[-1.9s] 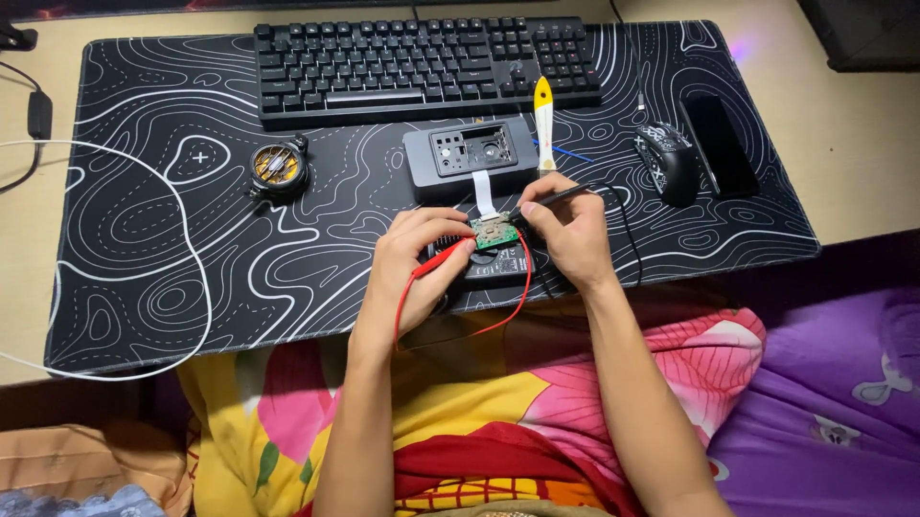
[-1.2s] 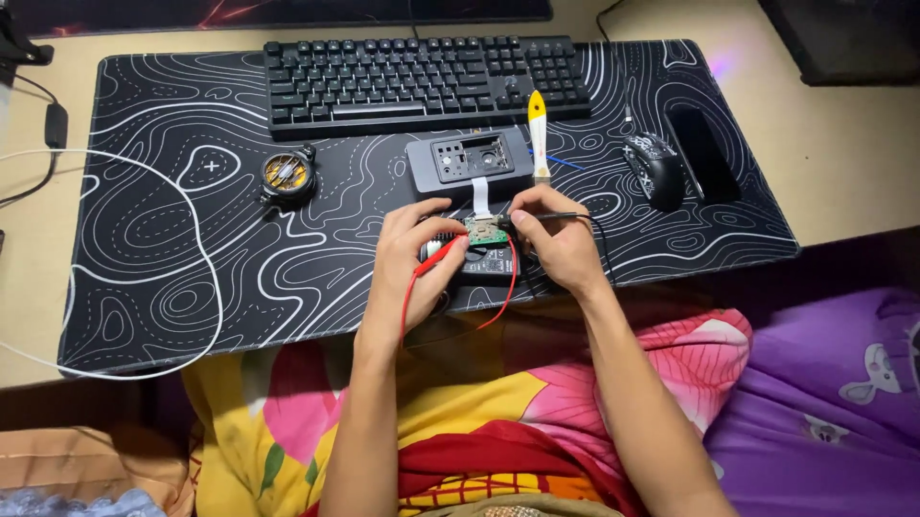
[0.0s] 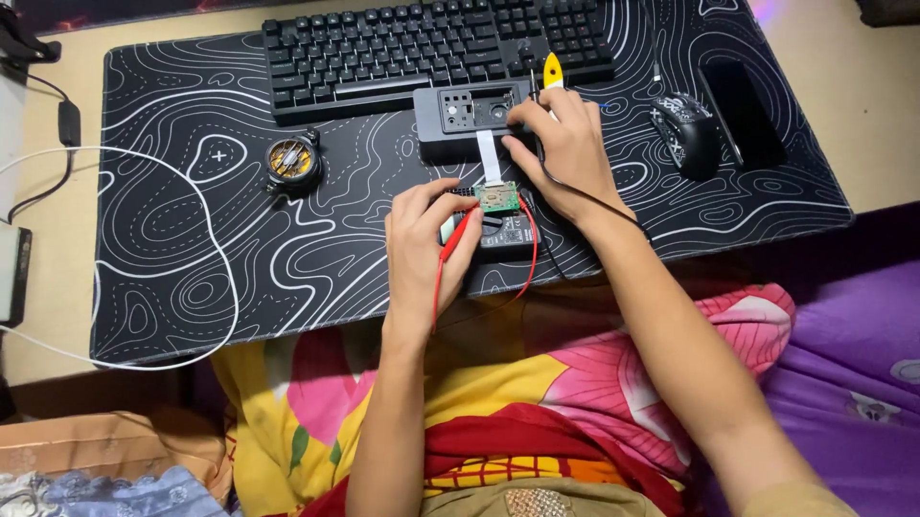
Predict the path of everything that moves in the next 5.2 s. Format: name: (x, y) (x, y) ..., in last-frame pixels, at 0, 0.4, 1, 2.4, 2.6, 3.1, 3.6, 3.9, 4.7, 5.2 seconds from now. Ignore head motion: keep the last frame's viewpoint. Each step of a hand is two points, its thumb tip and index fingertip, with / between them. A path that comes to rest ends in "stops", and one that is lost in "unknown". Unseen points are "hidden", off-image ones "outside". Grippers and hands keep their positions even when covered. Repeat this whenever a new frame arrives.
black multimeter probe: (539, 132) (538, 182) (542, 170) (612, 114) (602, 105) (596, 107) (596, 106) (599, 110) (624, 164) (692, 137)
thin blue paintbrush: (587, 113) (587, 113) (587, 113) (587, 113) (587, 113) (587, 113) (600, 104) (602, 110) (618, 147) (672, 140)
right hand: (507, 140)/(512, 126) (500, 250)/(503, 180) (501, 229)/(503, 162) (598, 108)/(587, 98) (602, 112)/(587, 101) (592, 117)/(586, 99) (588, 106)/(589, 92) (584, 107)/(590, 96) (622, 159)/(617, 150) (671, 119)/(667, 120)

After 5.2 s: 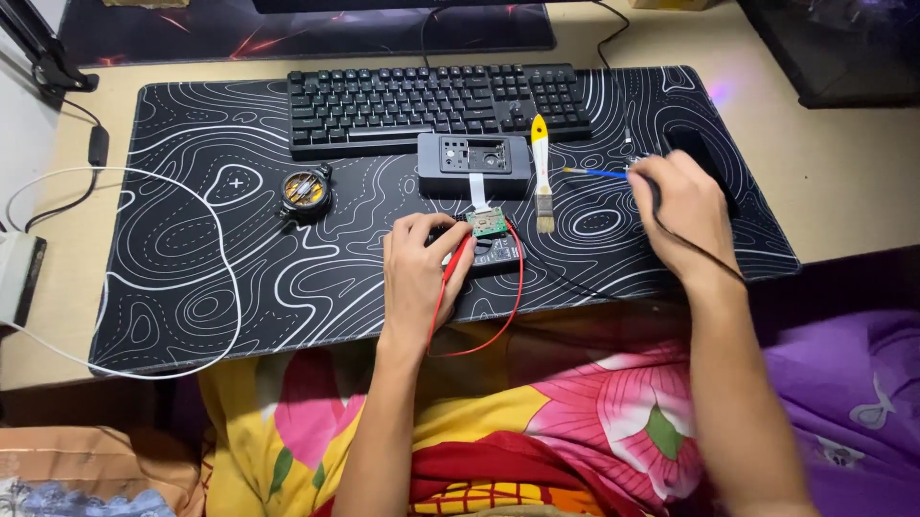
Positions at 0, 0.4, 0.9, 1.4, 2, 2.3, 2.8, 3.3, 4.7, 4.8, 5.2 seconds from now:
black multimeter probe: (651, 190) (640, 164) (670, 182) (672, 208) (669, 214) (667, 211) (665, 245) (661, 249) (662, 334) (665, 339) (658, 318)
thin blue paintbrush: (609, 174) (609, 182) (616, 216) (620, 232) (615, 231) (609, 224) (599, 261) (602, 264) (581, 328) (578, 337) (581, 317)
right hand: (633, 174)/(630, 175) (619, 163)/(630, 177) (643, 189)/(642, 201) (644, 214)/(645, 221) (644, 216)/(640, 225) (638, 212)/(635, 215) (630, 244)/(629, 252) (627, 250)/(627, 253) (616, 324)/(608, 317) (614, 331)/(605, 327) (619, 309)/(616, 314)

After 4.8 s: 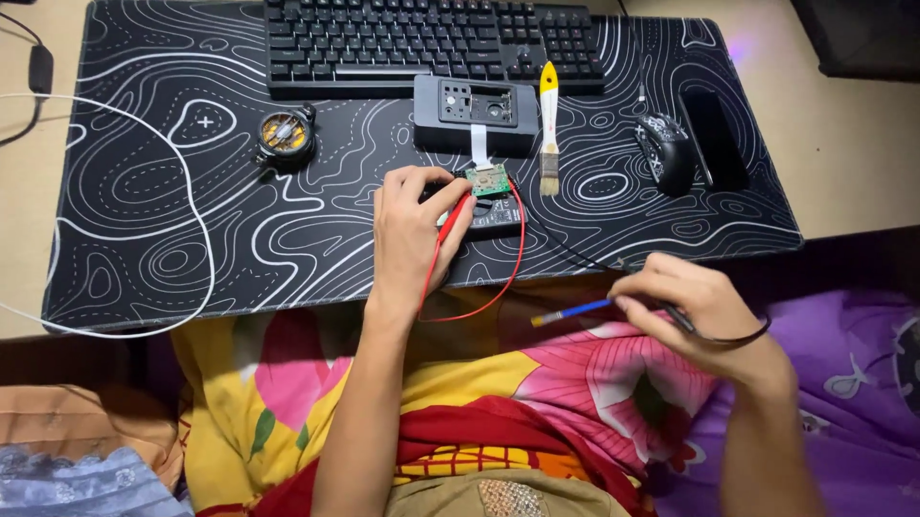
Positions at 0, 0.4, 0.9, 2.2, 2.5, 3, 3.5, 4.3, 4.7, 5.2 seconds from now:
red multimeter probe: (453, 217) (452, 216) (452, 219) (451, 218) (452, 218) (449, 219) (450, 210) (432, 201) stops
black multimeter probe: (673, 313) (667, 291) (694, 232) (537, 133) (541, 164) (545, 165) (547, 158) (547, 164) stops
thin blue paintbrush: (582, 309) (587, 287) (631, 200) stops
right hand: (619, 303)/(610, 298) (625, 280)/(622, 285) (669, 204)/(667, 212) (517, 158)/(509, 114) (541, 170)/(537, 152) (523, 167)/(517, 161) (513, 164)/(513, 155) (519, 164)/(519, 158) (515, 169)/(515, 165) (514, 172)/(514, 168)

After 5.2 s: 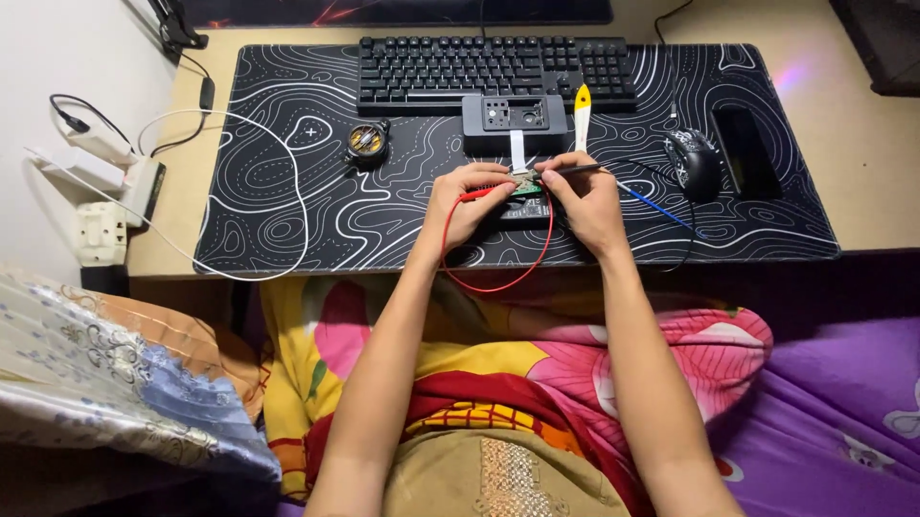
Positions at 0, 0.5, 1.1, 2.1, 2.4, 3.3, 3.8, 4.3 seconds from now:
red multimeter probe: (480, 192) (481, 195) (481, 196) (481, 194) (480, 194) (478, 218) (476, 224) (479, 230)
black multimeter probe: (572, 169) (573, 169) (574, 169) (573, 168) (573, 168) (574, 191) (576, 201) (575, 202)
small green circuit board: (526, 184) (526, 184) (526, 184) (526, 184) (526, 184) (528, 210) (527, 219) (527, 221)
black multimeter: (519, 208) (519, 208) (519, 208) (519, 208) (519, 208) (520, 237) (520, 242) (521, 246)
dark gray device casing: (515, 121) (515, 121) (515, 121) (515, 121) (515, 121) (514, 141) (514, 148) (513, 150)
left hand: (513, 186)/(515, 179) (512, 191)/(517, 180) (512, 191)/(518, 180) (512, 191)/(518, 180) (512, 190)/(517, 179) (511, 215)/(519, 206) (510, 223)/(517, 213) (512, 230)/(518, 218)
right hand: (544, 173)/(544, 170) (547, 171)/(547, 169) (547, 170)/(546, 168) (547, 171)/(546, 167) (547, 170)/(546, 167) (550, 195)/(549, 191) (546, 204)/(548, 201) (545, 206)/(546, 203)

